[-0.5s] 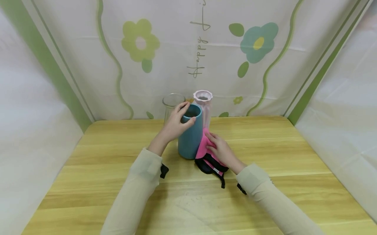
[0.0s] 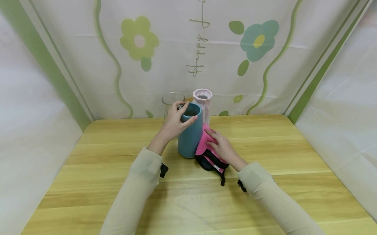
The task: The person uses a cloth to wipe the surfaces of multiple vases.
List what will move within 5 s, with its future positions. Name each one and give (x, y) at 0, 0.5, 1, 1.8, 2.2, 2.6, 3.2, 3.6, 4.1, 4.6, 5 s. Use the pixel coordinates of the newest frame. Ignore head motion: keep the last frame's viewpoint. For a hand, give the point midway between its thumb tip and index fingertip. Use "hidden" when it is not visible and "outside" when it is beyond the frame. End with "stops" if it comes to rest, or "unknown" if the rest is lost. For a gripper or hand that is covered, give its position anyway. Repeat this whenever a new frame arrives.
pink cloth with black trim: (210, 153) (206, 137) (210, 156) (208, 139) (207, 144) (211, 157) (209, 145) (206, 138) (209, 155) (210, 153) (207, 136)
right hand: (206, 135) (207, 122) (205, 139) (207, 125) (206, 128) (206, 140) (207, 129) (207, 123) (205, 139) (206, 134) (208, 121)

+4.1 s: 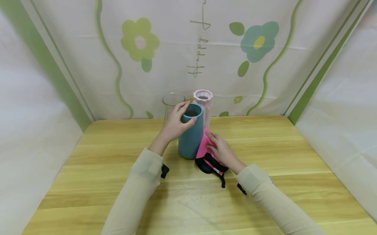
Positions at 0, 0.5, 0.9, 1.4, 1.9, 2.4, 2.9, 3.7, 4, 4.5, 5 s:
pink cloth with black trim: (210, 156) (210, 153) (207, 137) (209, 148) (212, 155) (207, 134) (207, 145) (209, 141) (206, 135) (210, 158) (211, 150)
right hand: (206, 139) (207, 135) (208, 121) (207, 132) (206, 136) (209, 118) (207, 129) (208, 124) (208, 119) (206, 138) (207, 132)

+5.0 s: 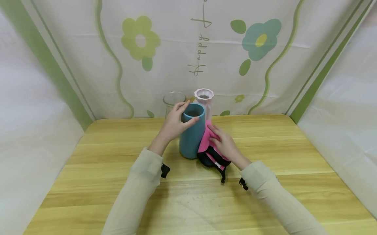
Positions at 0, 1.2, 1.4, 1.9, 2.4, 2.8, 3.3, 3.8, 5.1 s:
pink cloth with black trim: (212, 149) (213, 155) (213, 150) (208, 135) (211, 149) (213, 154) (207, 137) (211, 157) (210, 159)
right hand: (208, 131) (208, 139) (208, 134) (209, 121) (207, 134) (207, 136) (208, 121) (206, 140) (205, 143)

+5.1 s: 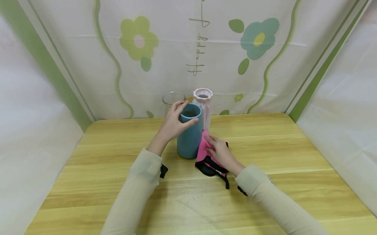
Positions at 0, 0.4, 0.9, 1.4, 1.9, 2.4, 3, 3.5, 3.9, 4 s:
pink cloth with black trim: (210, 158) (206, 146) (204, 143) (209, 158) (203, 136) (205, 149) (206, 149) (203, 138) (206, 154) (207, 157)
right hand: (205, 142) (205, 129) (204, 127) (204, 140) (204, 121) (203, 133) (204, 132) (203, 123) (203, 136) (203, 139)

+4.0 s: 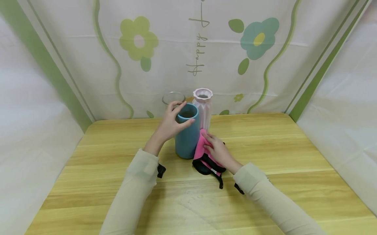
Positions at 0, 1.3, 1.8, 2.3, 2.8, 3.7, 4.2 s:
pink cloth with black trim: (207, 157) (207, 156) (204, 146) (201, 140) (203, 152) (201, 138) (201, 146)
right hand: (203, 139) (202, 137) (201, 129) (201, 123) (201, 135) (201, 123) (200, 130)

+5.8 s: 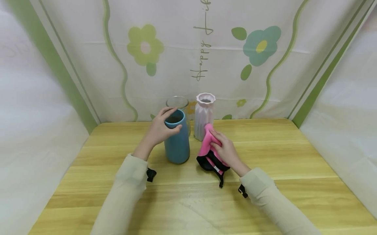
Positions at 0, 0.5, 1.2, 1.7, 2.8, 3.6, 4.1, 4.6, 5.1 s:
blue ceramic vase: (177, 138) (166, 138) (153, 131) (151, 128) (151, 127) (146, 122) stops
pink cloth with black trim: (211, 153) (213, 152) (216, 149) (219, 148) (222, 148) (222, 149) (219, 150) stops
clear glass vase: (178, 106) (178, 106) (178, 106) (178, 106) (178, 106) (178, 106) (180, 118) (180, 118) (179, 122)
left hand: (179, 117) (166, 117) (149, 108) (146, 104) (147, 100) (175, 104) (175, 105) (179, 110) (179, 113)
right hand: (210, 137) (212, 135) (217, 133) (220, 132) (222, 132) (222, 134) (218, 135) stops

